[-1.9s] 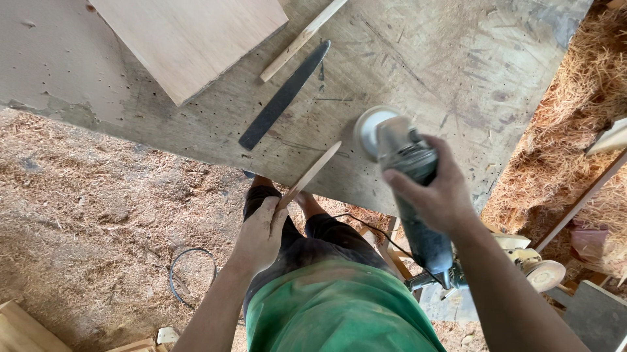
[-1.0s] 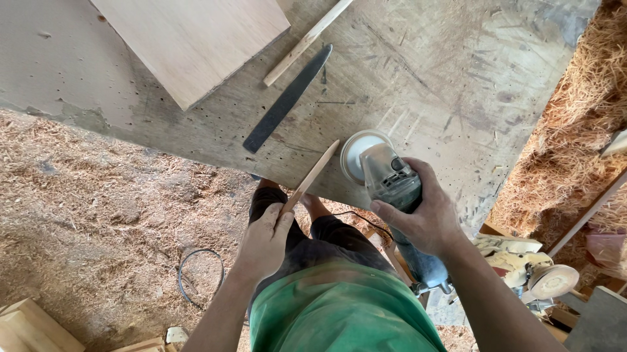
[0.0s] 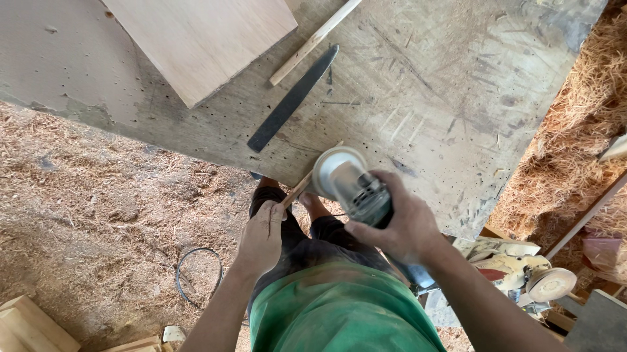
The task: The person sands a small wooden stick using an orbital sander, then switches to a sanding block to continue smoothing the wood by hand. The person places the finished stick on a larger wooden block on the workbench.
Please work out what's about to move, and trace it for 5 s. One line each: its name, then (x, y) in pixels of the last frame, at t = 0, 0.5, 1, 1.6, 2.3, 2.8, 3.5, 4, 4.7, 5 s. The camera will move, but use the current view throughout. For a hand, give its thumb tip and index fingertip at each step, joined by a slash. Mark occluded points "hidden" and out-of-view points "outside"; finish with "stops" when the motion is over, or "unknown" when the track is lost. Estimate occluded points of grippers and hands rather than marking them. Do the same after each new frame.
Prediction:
handheld electric sander: (370, 208) (394, 192) (405, 202) (361, 217) (382, 201) (408, 186) (377, 205) (394, 199) (424, 187) (391, 202)
pointed tan wooden stick: (306, 181) (312, 174) (311, 171) (300, 188) (311, 175) (313, 175) (308, 181) (315, 176) (312, 171) (305, 166)
left hand: (277, 207)/(282, 216) (277, 206)/(280, 212) (279, 209)/(278, 205) (282, 210)/(275, 200) (282, 209)/(277, 201) (281, 208)/(277, 201) (280, 210)/(274, 199) (281, 210)/(273, 199) (281, 209)/(280, 203) (273, 201)/(287, 220)
right hand: (347, 230)/(375, 176) (371, 204)/(400, 157) (384, 210)/(415, 164) (345, 243)/(362, 183) (364, 226)/(393, 169) (386, 196)/(416, 151) (355, 228)/(382, 174) (373, 223)/(404, 169) (400, 190)/(437, 145) (367, 217)/(399, 169)

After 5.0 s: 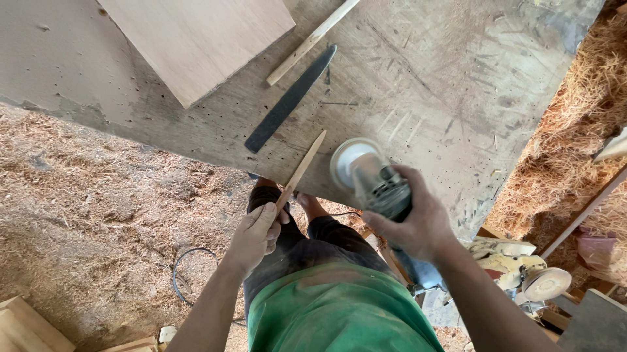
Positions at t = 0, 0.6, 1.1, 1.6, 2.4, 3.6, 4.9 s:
handheld electric sander: (388, 203) (366, 183) (410, 191) (431, 221) (530, 336) outside outside
pointed tan wooden stick: (302, 168) (298, 178) (304, 174) (312, 117) (390, 137) stops
left hand: (271, 203)/(284, 222) (272, 206)/(281, 225) (271, 205)/(278, 227) (300, 168)/(282, 154) outside outside unknown
right hand: (365, 219)/(396, 171) (345, 203)/(367, 151) (390, 191)/(419, 155) (418, 223)/(454, 186) outside/(616, 326) outside (485, 265)/(484, 265)

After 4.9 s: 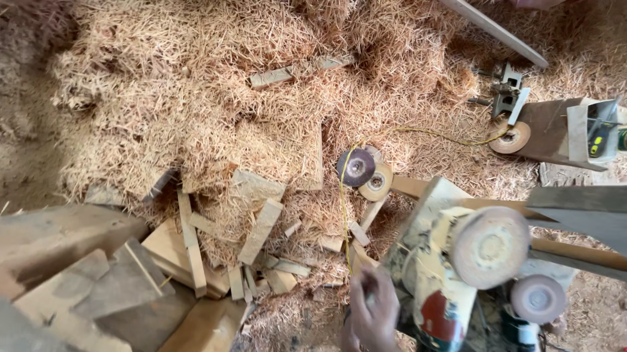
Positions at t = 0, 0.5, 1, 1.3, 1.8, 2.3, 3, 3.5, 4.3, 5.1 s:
dark maroon sandpaper disc: (356, 166) (358, 164) (343, 160) (296, 253) hidden outside outside hidden hidden hidden
right hand: (360, 280)/(365, 273) (355, 174)/(363, 182) (333, 166)/(343, 175) (296, 271)/(320, 247) outside outside outside unknown

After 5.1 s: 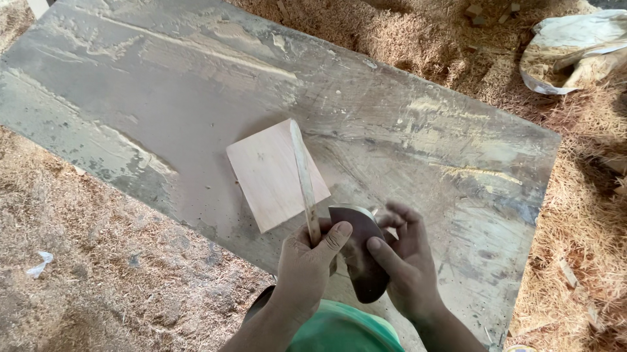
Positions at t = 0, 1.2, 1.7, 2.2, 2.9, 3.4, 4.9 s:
pale wooden stick: (306, 186) (327, 228) (360, 206) (352, 217) (372, 197) (348, 223) (372, 220)
dark maroon sandpaper disc: (360, 249) (359, 205) (333, 232) (353, 204) (345, 220) (366, 195) (411, 173)
left hand: (346, 224)/(349, 228) (319, 260)/(316, 244) (329, 261)/(334, 234) (326, 254)/(325, 224) (322, 255)/(322, 221) (319, 249)/(316, 226) (330, 262)/(328, 234)
right hand: (379, 242)/(379, 211) (374, 225)/(357, 192) (351, 225)/(334, 202) (371, 206)/(365, 184) (373, 214)/(365, 190) (385, 207)/(369, 186) (386, 218)/(381, 198)

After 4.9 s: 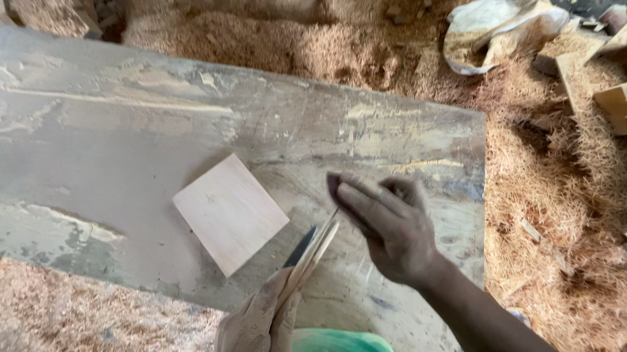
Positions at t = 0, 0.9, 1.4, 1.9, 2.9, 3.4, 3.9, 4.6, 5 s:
pale wooden stick: (312, 249) (303, 301) (305, 311) (308, 296) (324, 262) (305, 290) (309, 295) (301, 285) (297, 318)
dark maroon sandpaper disc: (340, 194) (322, 252) (309, 261) (314, 258) (318, 279) (305, 269) (315, 250) (316, 230) (290, 291)
left hand: (291, 295)/(284, 266) (304, 321)/(300, 281) (296, 326)/(300, 292) (304, 328)/(302, 279) (309, 340)/(311, 284) (304, 341)/(303, 278) (308, 343)/(309, 285) (298, 341)/(291, 282) outside/(295, 286)
right hand: (327, 242)/(317, 225) (344, 249)/(330, 230) (319, 269)/(310, 249) (331, 267)/(321, 254) (324, 270)/(312, 259) (311, 286)/(299, 267) (335, 287)/(325, 266) (312, 294)/(299, 280) (299, 281)/(292, 279)

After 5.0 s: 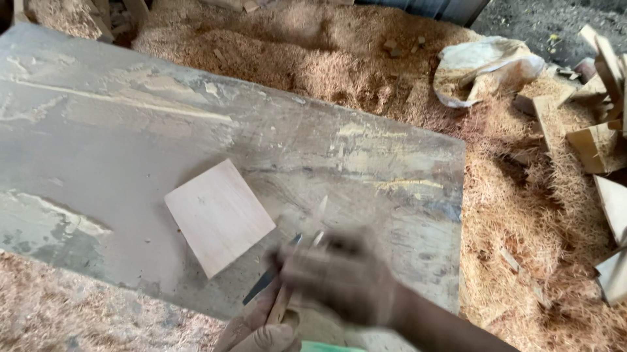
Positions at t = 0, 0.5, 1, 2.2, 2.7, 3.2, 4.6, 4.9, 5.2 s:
pale wooden stick: (284, 291) (291, 273) (300, 269) (309, 275) hidden hidden hidden (311, 297) (336, 248)
dark maroon sandpaper disc: (280, 262) (305, 244) (323, 229) (346, 213) (359, 205) (356, 198) (344, 219) (325, 260) (328, 293)
left hand: (282, 325)/(284, 264) (298, 309)/(288, 259) (289, 320)/(286, 270) (289, 321)/(299, 288) unknown
right hand: (289, 252)/(283, 252) (312, 257)/(304, 246) (340, 262)/(327, 225) (344, 258)/(337, 236) (354, 273)/(344, 229) (355, 266)/(350, 231) (349, 271)/(342, 243) (347, 287)/(334, 245) (346, 280)/(335, 246)

